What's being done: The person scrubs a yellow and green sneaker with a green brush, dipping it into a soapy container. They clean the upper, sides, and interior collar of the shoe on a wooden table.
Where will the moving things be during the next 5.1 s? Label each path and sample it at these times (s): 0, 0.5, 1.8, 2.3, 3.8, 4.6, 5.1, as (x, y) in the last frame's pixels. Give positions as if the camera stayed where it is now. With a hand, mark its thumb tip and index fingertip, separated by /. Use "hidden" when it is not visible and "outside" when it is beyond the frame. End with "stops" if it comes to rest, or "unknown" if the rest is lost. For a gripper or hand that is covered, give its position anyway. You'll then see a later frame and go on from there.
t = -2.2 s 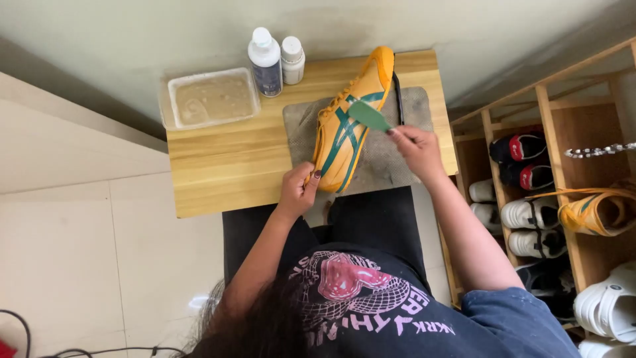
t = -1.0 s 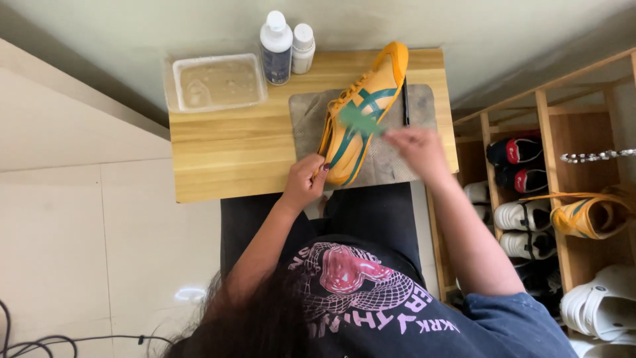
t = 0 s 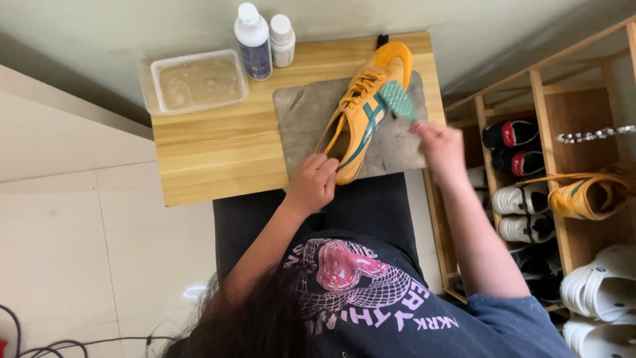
yellow sneaker with green stripes: (366, 111) (368, 114) (353, 106) (348, 108) (335, 105) (342, 102) (343, 105)
green brush: (401, 106) (404, 111) (354, 154) (366, 144) (377, 98) (370, 133) (371, 137)
left hand: (332, 168)/(337, 169) (335, 171)/(339, 174) (315, 164)/(314, 170) (309, 158)/(305, 176) (302, 153)/(302, 168) stops
right hand: (417, 122)/(412, 126) (420, 128)/(418, 131) (377, 163)/(374, 166) (383, 153)/(380, 154) (395, 97)/(397, 90) (383, 147)/(379, 153) (389, 145)/(387, 149)

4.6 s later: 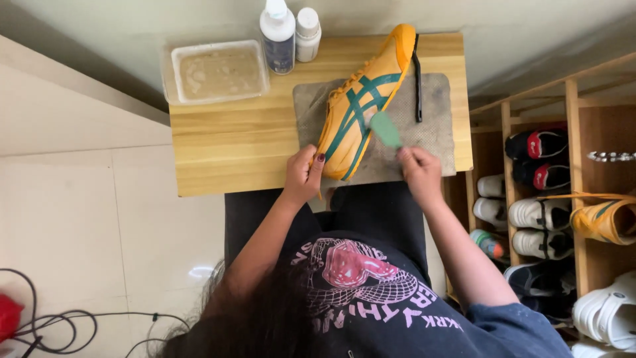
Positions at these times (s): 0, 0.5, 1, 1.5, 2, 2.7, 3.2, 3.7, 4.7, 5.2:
green brush: (390, 134) (391, 139) (392, 127) (399, 122) (384, 162) (378, 164) (378, 147) (410, 103) (407, 111) (358, 195)
right hand: (402, 150)/(397, 156) (408, 149)/(407, 153) (408, 138)/(405, 144) (417, 131)/(418, 134) (403, 171)/(400, 174) (398, 173)/(396, 177) (398, 160)/(394, 165) (425, 122)/(424, 124) (422, 128)/(420, 135) (377, 199)/(375, 197)

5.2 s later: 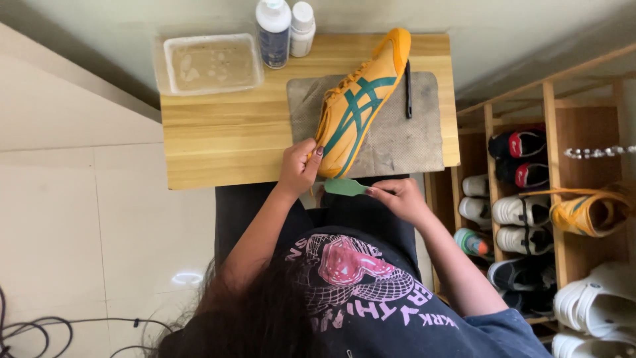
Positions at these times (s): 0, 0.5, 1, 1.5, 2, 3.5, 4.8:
yellow sneaker with green stripes: (360, 103) (360, 102) (361, 102) (359, 101) (346, 99) (341, 103) (348, 100)
green brush: (351, 188) (379, 141) (383, 143) (380, 137) (377, 122) (368, 100) (362, 124)
left hand: (320, 149)/(311, 163) (320, 148)/(311, 162) (320, 148)/(310, 163) (318, 147)/(310, 163) (309, 141)/(303, 158) stops
right hand: (369, 192)/(368, 190) (395, 151)/(392, 152) (399, 153)/(397, 153) (396, 146)/(393, 150) (394, 135)/(391, 140) (387, 112)/(382, 119) (377, 135)/(375, 145)

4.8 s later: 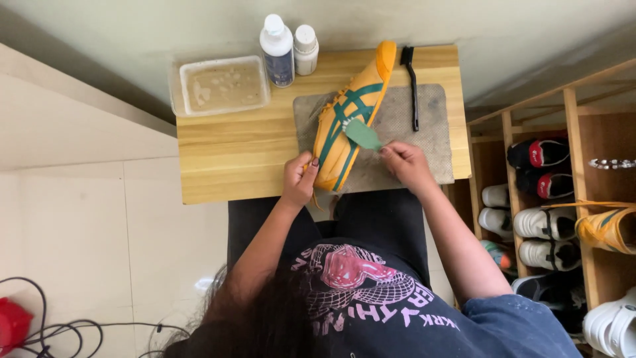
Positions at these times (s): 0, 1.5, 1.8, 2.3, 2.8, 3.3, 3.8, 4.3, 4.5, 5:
green brush: (368, 138) (382, 91) (373, 96) (382, 95) (383, 111) (356, 148) (356, 152) (361, 131) (379, 118) (356, 150)
right hand: (383, 149)/(381, 158) (400, 109)/(398, 121) (389, 112)/(389, 124) (397, 114)/(396, 124) (401, 127)/(396, 140) (373, 153)/(372, 159) (372, 161)/(374, 174) (381, 145)/(380, 154) (395, 131)/(392, 140) (375, 155)/(375, 164)

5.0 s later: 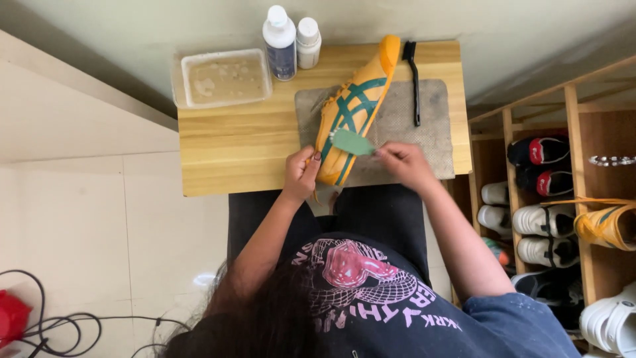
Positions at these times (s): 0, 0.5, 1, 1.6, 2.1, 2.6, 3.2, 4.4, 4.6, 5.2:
green brush: (358, 144) (364, 139) (374, 142) (365, 155) (375, 143) (358, 170) (366, 157) (349, 139) (365, 124) (378, 111)
right hand: (377, 149)/(377, 158) (387, 154)/(383, 158) (391, 152)/(388, 161) (384, 166)/(382, 173) (393, 155)/(392, 161) (377, 170)/(378, 175) (384, 163)/(384, 173) (374, 146)/(378, 155) (386, 135)/(389, 148) (396, 128)/(398, 140)

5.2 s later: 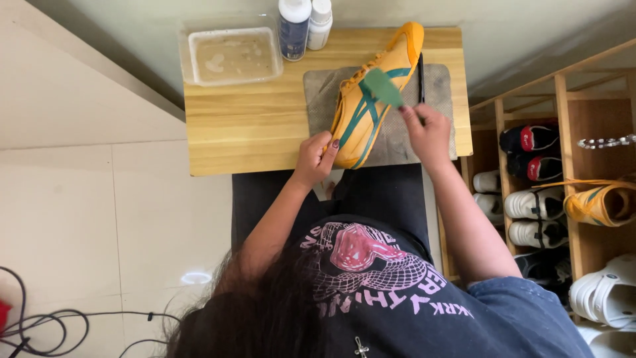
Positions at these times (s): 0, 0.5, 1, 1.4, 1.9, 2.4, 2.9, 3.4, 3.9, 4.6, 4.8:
yellow sneaker with green stripes: (374, 97) (376, 98) (377, 95) (378, 91) (371, 95) (385, 92) (377, 93) (373, 99) (375, 102) (385, 104) (400, 95)
green brush: (388, 92) (360, 101) (359, 92) (334, 86) (240, 58) (221, 72) (231, 67) (228, 66) (241, 77) (256, 65) (338, 28)
left hand: (337, 141)/(327, 155) (339, 143)/(328, 156) (340, 144)/(329, 157) (340, 145)/(334, 153) (336, 143)/(329, 157) (344, 148)/(350, 134) (334, 147)/(326, 161) (344, 155)/(347, 157) (348, 163)/(343, 164) (342, 160)/(331, 162) (370, 161)/(346, 158)
right hand: (405, 108)/(406, 121) (376, 112)/(381, 121) (376, 106)/(380, 114) (358, 102)/(358, 100) (266, 68)/(260, 62) (243, 79)/(238, 76) (256, 73)/(247, 73) (258, 92)/(245, 76) (264, 95)/(256, 78) (285, 96)/(278, 70) (358, 77)/(355, 56)

